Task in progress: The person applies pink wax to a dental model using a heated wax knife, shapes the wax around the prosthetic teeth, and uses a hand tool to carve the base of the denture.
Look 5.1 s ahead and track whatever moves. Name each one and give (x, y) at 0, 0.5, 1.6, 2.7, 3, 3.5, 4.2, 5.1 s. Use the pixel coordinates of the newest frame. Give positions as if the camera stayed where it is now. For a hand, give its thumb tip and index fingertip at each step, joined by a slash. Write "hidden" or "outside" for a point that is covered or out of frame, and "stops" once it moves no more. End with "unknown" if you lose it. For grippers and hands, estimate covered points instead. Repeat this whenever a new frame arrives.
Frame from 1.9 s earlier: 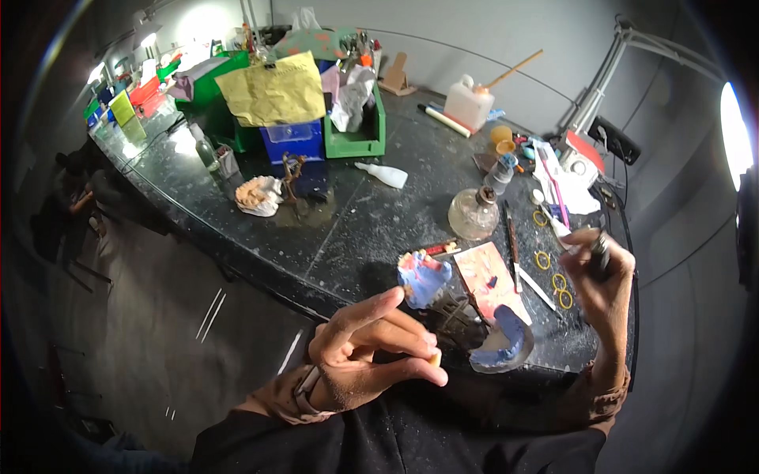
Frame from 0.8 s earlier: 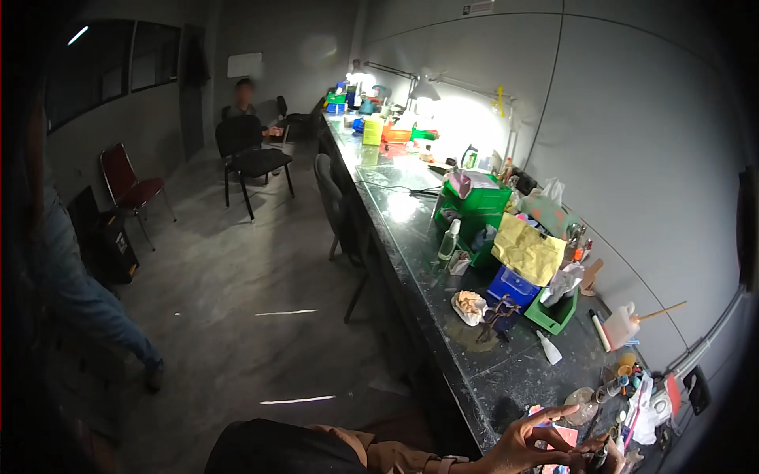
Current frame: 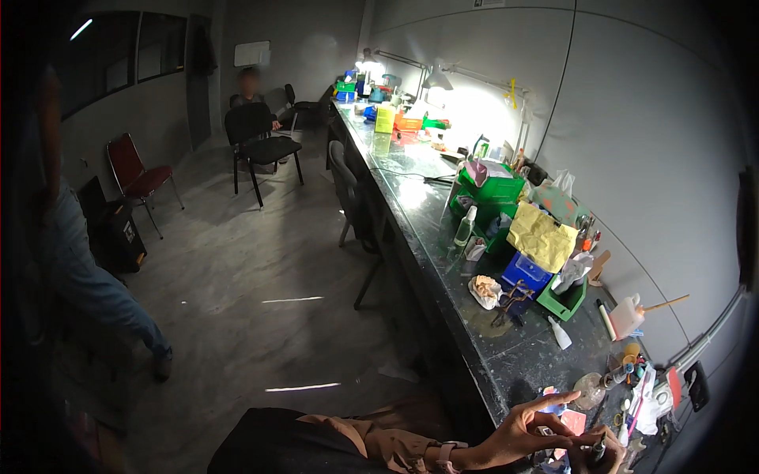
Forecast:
dark rotary dental handpiece: (598, 449) (584, 443) (547, 468) (545, 466) (545, 467) (544, 468) hidden (655, 449)
small ivory prosthetic tooth: hidden hidden (553, 441) (549, 444) (550, 445) (549, 448) hidden (533, 421)
left hand: (563, 442)/(576, 390) (548, 432)/(559, 377) (539, 438)/(557, 417) (536, 433)/(554, 410) (534, 434)/(553, 408) (537, 444)/(556, 404) (547, 443)/(561, 391) (533, 433)/(544, 374)
right hand: (574, 447)/(577, 441) (554, 455)/(582, 438) (532, 463)/(564, 460) (531, 463)/(563, 462) (528, 468)/(563, 463) (527, 470)/(561, 465) (560, 449)/(568, 435) (671, 429)/(667, 438)

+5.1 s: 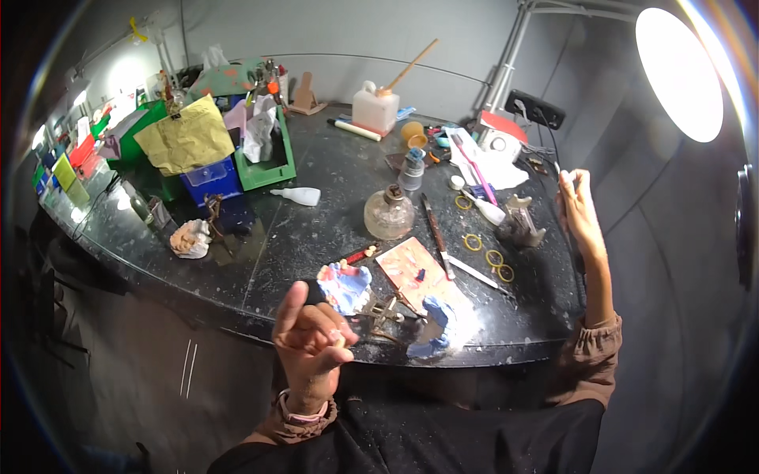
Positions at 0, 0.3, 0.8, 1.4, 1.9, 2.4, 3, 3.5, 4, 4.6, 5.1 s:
dark rotary dental handpiece: (563, 201) (542, 226) (550, 227) stops
small ivory prosthetic tooth: (340, 341) (342, 354) hidden hidden hidden (420, 271) (399, 299) (386, 319) (387, 329) hidden hidden
metal articulator with blue dental casts: (385, 314) (385, 314) (385, 314) (385, 314) (385, 314) (401, 314) (412, 334) (410, 351) (403, 357) (386, 359) (388, 359)
left hand: (353, 356)/(297, 276) (341, 369)/(324, 273) (419, 445)/(402, 404) (390, 425)/(399, 379) (392, 393)/(383, 311) (379, 324)/(353, 263) (409, 353)/(372, 300) (409, 364)/(378, 312) (399, 371)/(373, 324) (398, 368)/(371, 327) (405, 367)/(374, 327)
right hand: (564, 174)/(567, 184) (542, 209)/(550, 200) (424, 429)/(411, 427) (432, 426)/(412, 417) (446, 374)/(408, 355) (422, 277)/(422, 265) (402, 311)/(400, 292) (407, 330)/(394, 313) (404, 341)/(392, 321) (430, 357)/(398, 324) (418, 350)/(399, 323)

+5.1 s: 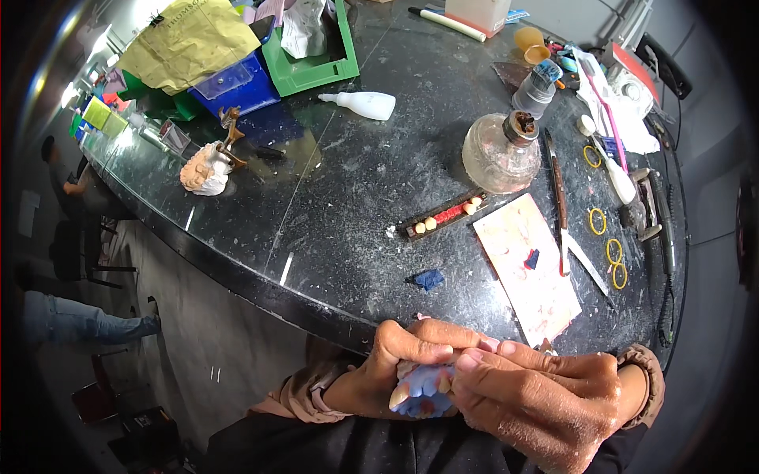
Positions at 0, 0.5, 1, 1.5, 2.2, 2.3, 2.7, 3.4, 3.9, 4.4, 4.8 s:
small ivory prosthetic tooth: hidden (450, 395) (451, 401) (450, 406) (457, 342) (455, 335) (451, 334) (452, 339) (443, 402) (442, 412) (440, 414)
metal articulator with blue dental casts: (447, 392) (467, 394) (458, 398) (449, 403) (479, 371) (471, 368) (463, 373) (465, 375) (480, 399) (472, 409) (469, 411)
left hand: (466, 399)/(438, 351) (445, 398)/(435, 355) (412, 398)/(446, 367) (390, 371)/(459, 364) (462, 386)/(443, 319) (461, 378)/(438, 314) (463, 384)/(432, 316) (463, 376)/(436, 317) (441, 415)/(439, 359) (415, 418)/(450, 391) (397, 423)/(442, 393)
right hand: (492, 412)/(481, 392) (475, 415)/(456, 390) (462, 416)/(458, 397) (480, 414)/(456, 413) (468, 369)/(474, 330) (472, 363)/(474, 334) (472, 360)/(476, 343) (478, 362)/(480, 345) (457, 420)/(459, 379) (440, 420)/(450, 394) (440, 423)/(446, 398)

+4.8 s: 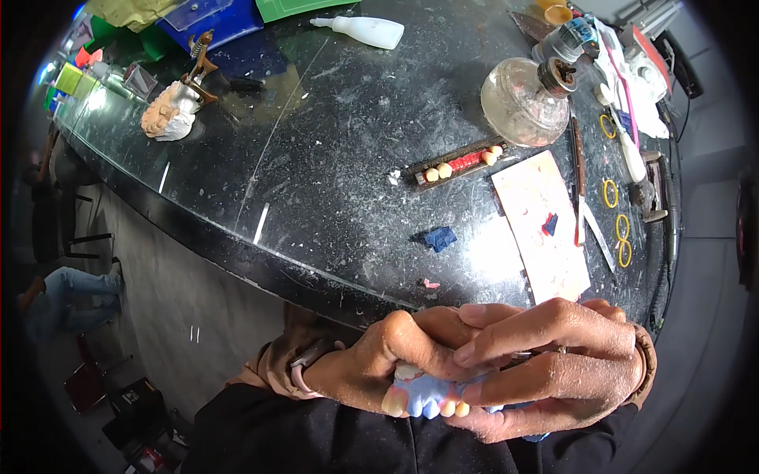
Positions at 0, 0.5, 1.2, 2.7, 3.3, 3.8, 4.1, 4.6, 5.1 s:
small ivory prosthetic tooth: (461, 409) (461, 409) (473, 376) (473, 295) (467, 269) (464, 245) (448, 225) (469, 241) (498, 403)
metal articulator with blue dental casts: (480, 395) (482, 395) (510, 360) (498, 348) (500, 342) (502, 331) (503, 327) (522, 338) (514, 416)
left hand: (405, 414)/(453, 377) (411, 429)/(466, 392) (463, 394)/(458, 324) (477, 360)/(444, 275) (475, 355)/(440, 262) (482, 345)/(445, 238) (477, 333)/(443, 237) (492, 358)/(459, 250) (495, 402)/(523, 356)
right hand: (457, 416)/(473, 392) (455, 410)/(470, 393) (479, 407)/(489, 322) (496, 338)/(485, 294) (489, 317)/(478, 259) (521, 281)/(495, 227) (686, 206)/(612, 199) (523, 456)/(651, 293) (527, 438)/(533, 464)

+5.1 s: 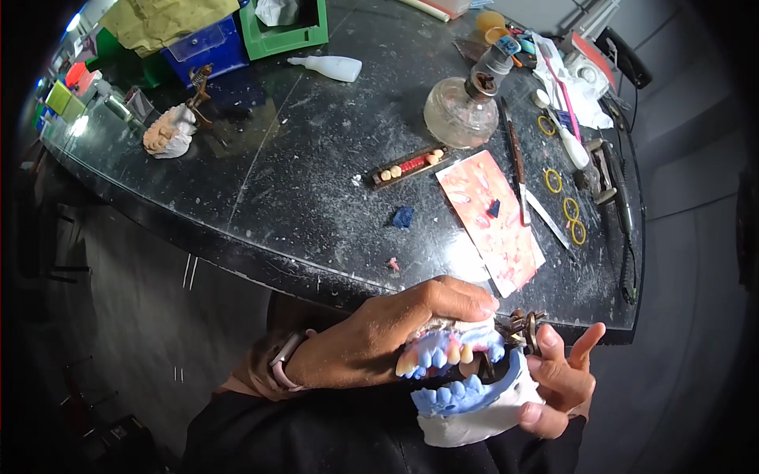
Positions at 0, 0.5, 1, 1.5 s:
small ivory prosthetic tooth: (466, 354) (468, 392) (461, 388) (447, 229)
metal articulator with blue dental casts: (486, 370) (485, 392) (481, 390) (485, 323)
left hand: (464, 356)/(478, 307) (475, 380)/(479, 344) (465, 373)/(474, 341) (438, 329)/(417, 216)
right hand: (510, 400)/(518, 413) (480, 443)/(482, 462) (482, 429)/(486, 457) (567, 359)/(599, 323)

